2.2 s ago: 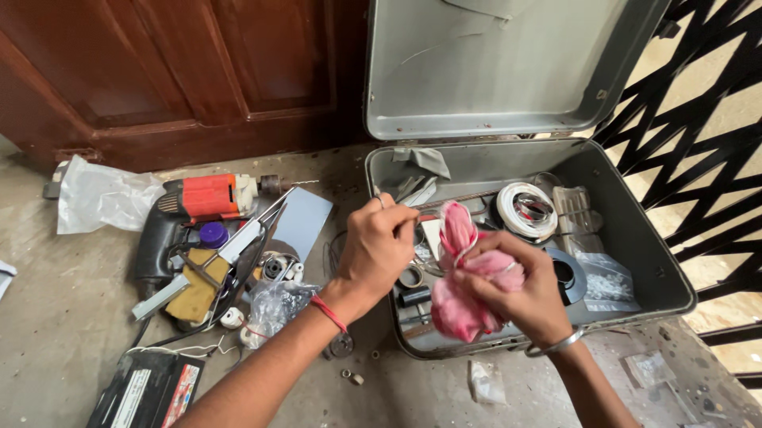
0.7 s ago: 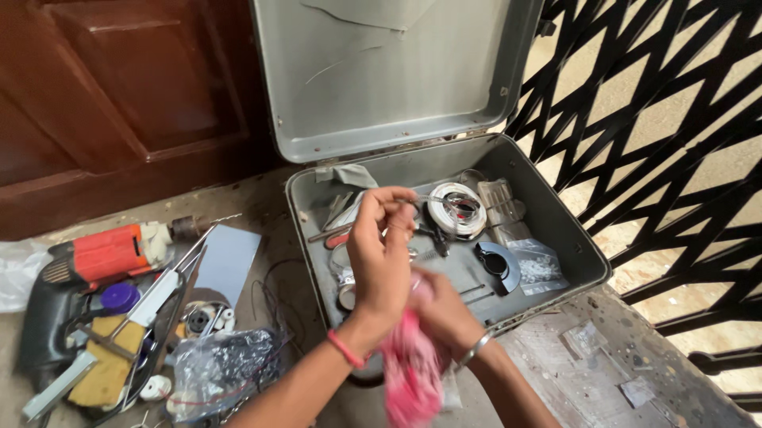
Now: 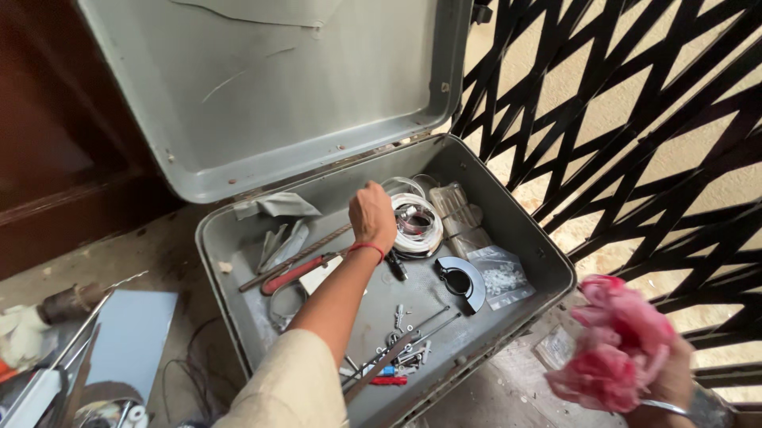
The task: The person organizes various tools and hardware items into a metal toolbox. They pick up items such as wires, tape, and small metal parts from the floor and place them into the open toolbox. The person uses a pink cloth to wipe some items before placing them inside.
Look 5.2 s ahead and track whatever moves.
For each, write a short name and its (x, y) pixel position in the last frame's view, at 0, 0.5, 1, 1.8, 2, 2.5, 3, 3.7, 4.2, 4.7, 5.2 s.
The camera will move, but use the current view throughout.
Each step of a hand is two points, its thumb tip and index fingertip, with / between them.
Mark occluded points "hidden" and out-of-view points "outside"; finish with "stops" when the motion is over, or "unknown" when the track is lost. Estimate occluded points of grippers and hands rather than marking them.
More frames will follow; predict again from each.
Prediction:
pink cloth: (613, 345) (591, 371) (480, 366) (430, 395) (421, 403) (394, 407) (325, 404) (425, 371) outside (363, 357) (448, 341)
metal hose clamp: (404, 194) (418, 183) stops
metal hose clamp: hidden hidden hidden hidden hidden (221, 381) (284, 373) (307, 365) (342, 299) (338, 298) (357, 228)
left hand: (377, 191)/(378, 196) (411, 195)/(397, 200) (138, 299)/(136, 298) (81, 388)/(89, 376) (66, 409)/(80, 391) (181, 376)/(187, 358) outside/(293, 330) (275, 373)/(280, 344) (310, 335)/(300, 316) (320, 330)/(316, 318) (341, 241)/(337, 233)
right hand: (624, 302)/(600, 288) (623, 329)/(598, 327) (487, 330)/(466, 318) (436, 352)/(419, 342) (427, 354)/(408, 344) (376, 364)/(376, 344) outside/(299, 412) (417, 327)/(421, 307) (335, 378)/(345, 366) (353, 396)/(352, 365) (460, 303)/(470, 293)

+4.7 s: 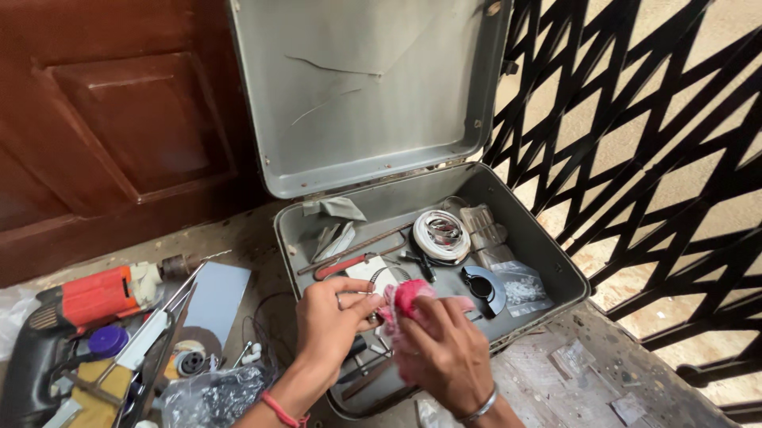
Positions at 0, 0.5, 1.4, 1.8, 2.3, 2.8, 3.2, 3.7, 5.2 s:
pink cloth: (411, 315) (476, 328) (477, 311) (478, 326) (475, 330) (481, 334) (476, 307) (345, 308) (329, 349)
metal hose clamp: (386, 285) (400, 236) (449, 204) (455, 208) stops
small bottle with purple cap: (107, 342) (107, 342) (107, 342) (107, 342) (107, 342) (107, 342) (107, 342) (107, 342) (276, 318)
left hand: (376, 299)/(372, 291) (390, 241)/(386, 236) (455, 201)/(444, 197) (426, 206)/(432, 205) (465, 246)/(460, 233) (441, 238)/(438, 210) (363, 290)/(354, 261) (346, 293)/(372, 310) (263, 315)/(257, 312)
right hand: (401, 345)/(402, 318) (488, 296)/(497, 290) (482, 301)/(494, 294) (482, 298)/(493, 293) (481, 300)/(495, 293) (489, 298)/(502, 291) (500, 270)/(501, 271) (336, 370)/(344, 291) (331, 385)/(329, 324)

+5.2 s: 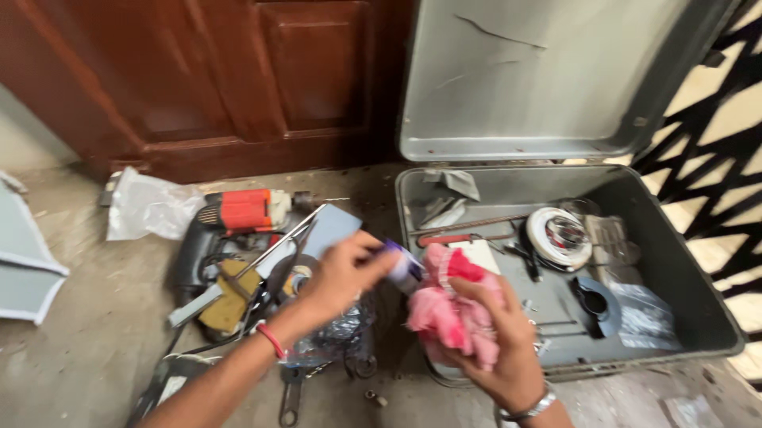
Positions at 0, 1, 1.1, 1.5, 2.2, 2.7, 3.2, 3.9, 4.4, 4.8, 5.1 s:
pink cloth: (455, 307) (487, 355) (482, 358) (601, 348) (616, 365) (529, 343) (518, 353) (511, 351) (439, 328) (500, 297) (527, 310)
small bottle with purple cap: (401, 264) (457, 295) (463, 297) (478, 282) (503, 297) stops
clear plastic bag of screws: (331, 335) (331, 335) (331, 335) (331, 335) (331, 335) (331, 335) (340, 326) (319, 290) (390, 327) (461, 365) (474, 340)
left hand: (391, 258)/(382, 254) (473, 306)/(460, 303) (472, 305)/(470, 303) (496, 280)/(490, 275) (490, 304)/(495, 274) (305, 270)/(303, 257) (336, 325)/(323, 302) (315, 268)/(302, 259) (420, 297)/(430, 290) (452, 316)/(442, 314) (455, 304)/(438, 305)
right hand: (448, 340)/(461, 284) (485, 353)/(486, 306) (482, 354)/(500, 312) (619, 335)/(632, 325) (635, 348)/(649, 341) (542, 323)/(551, 310) (524, 332)/(533, 314) (513, 334)/(523, 313) (442, 326)/(456, 283) (515, 269)/(525, 249) (548, 289)/(556, 279)

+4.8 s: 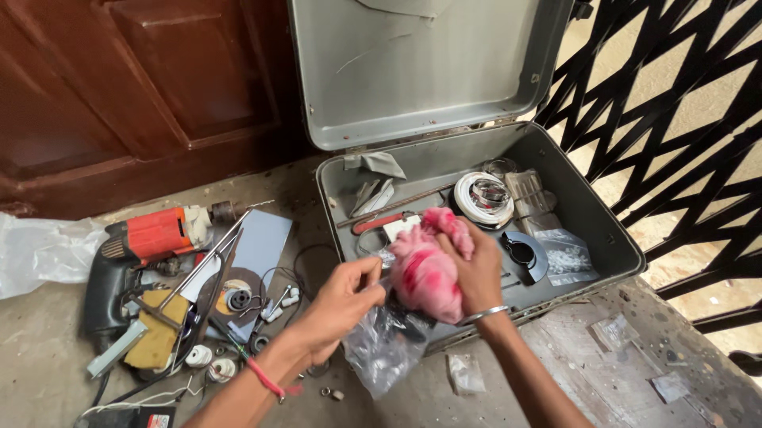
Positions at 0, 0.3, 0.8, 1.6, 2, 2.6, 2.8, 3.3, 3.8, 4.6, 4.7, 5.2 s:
pink cloth: (429, 267) (452, 274) (483, 303) (417, 319) (448, 309) (491, 311) (499, 311) (507, 316) (508, 317) (509, 314) (496, 315) (437, 334)
clear plastic bag of screws: (383, 339) (397, 313) (411, 275) (411, 284) (411, 288) (403, 229) (427, 218) (494, 256) (510, 257) (491, 253) stops
left hand: (383, 294)/(372, 295) (386, 283)/(369, 287) (385, 266)/(378, 229) (411, 260)/(443, 286) (394, 263)/(410, 265) (409, 231)/(386, 207) (433, 222)/(408, 207) (500, 249)/(481, 226) (513, 255)/(496, 238) (331, 188)/(322, 173) (300, 225)/(291, 213) (240, 295)/(246, 292)
right hand: (436, 238)/(444, 217) (467, 250)/(473, 240) (493, 284)/(494, 270) (407, 333)/(417, 287) (452, 287)/(467, 262) (499, 297)/(516, 278) (510, 311)/(519, 290) (523, 324)/(525, 299) (519, 325)/(524, 303) (533, 292)/(529, 280) (520, 290)/(513, 282) (446, 311)/(450, 300)

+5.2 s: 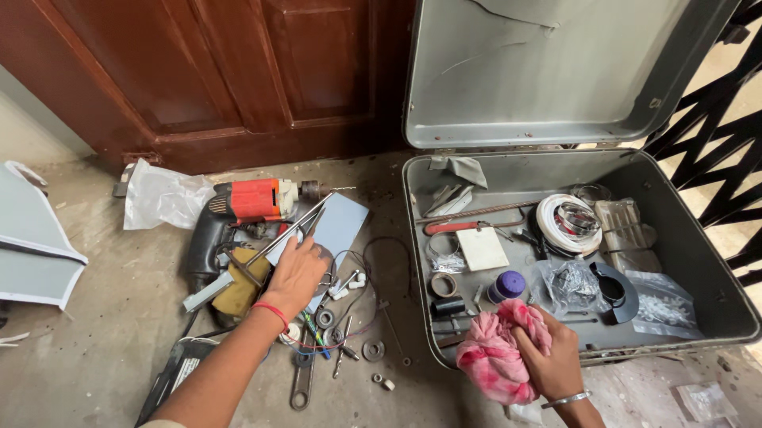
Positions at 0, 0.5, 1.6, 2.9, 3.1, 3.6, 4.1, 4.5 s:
pink cloth: (500, 351) (505, 353) (542, 339) (607, 330) (610, 334) (611, 340) (599, 336) (555, 285)
round black flange nut: hidden (332, 267) hidden (455, 237) hidden hidden hidden (444, 284)
left hand: (313, 270)/(318, 268) (338, 277)/(333, 258) (506, 329)/(517, 307) (445, 272)/(455, 251) (449, 265)/(457, 243) (449, 271)/(457, 263) (474, 262)/(483, 258) (572, 308)/(560, 259)
right hand: (515, 329)/(519, 319) (523, 329)/(524, 318) (549, 316)/(537, 303) (633, 325)/(626, 321) (635, 330)/(632, 313) (637, 334)/(651, 310) (627, 326)/(622, 308) (614, 301)/(561, 272)

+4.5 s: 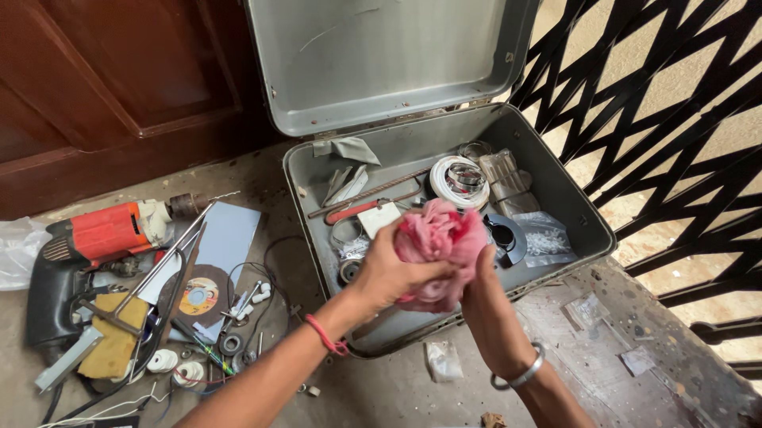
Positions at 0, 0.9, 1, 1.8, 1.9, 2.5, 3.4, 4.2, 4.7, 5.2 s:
pink cloth: (441, 252) (393, 242) (395, 245) (392, 266) (392, 269) (396, 269) (431, 269) (448, 280) (426, 275) (481, 249)
green tester screwdriver: (211, 353) (211, 353) (211, 353) (211, 353) (211, 353) (211, 353) (211, 353) (203, 362) (385, 231) (353, 292)
left hand: (455, 271)/(442, 225) (394, 284)/(399, 225) (388, 283)/(400, 226) (394, 299)/(400, 237) (398, 300)/(404, 237) (398, 267)/(371, 243) (389, 291)/(394, 274) (211, 330)/(214, 319) (414, 303)/(394, 290) (372, 286)/(379, 290)
right hand: (490, 255)/(447, 237) (598, 271)/(599, 243) (598, 273)/(601, 243) (570, 298)/(608, 253) (565, 293)/(606, 247) (456, 370)/(468, 250) (421, 279)/(430, 232) (430, 292)/(443, 247) (419, 275)/(404, 268) (481, 231)/(461, 230)

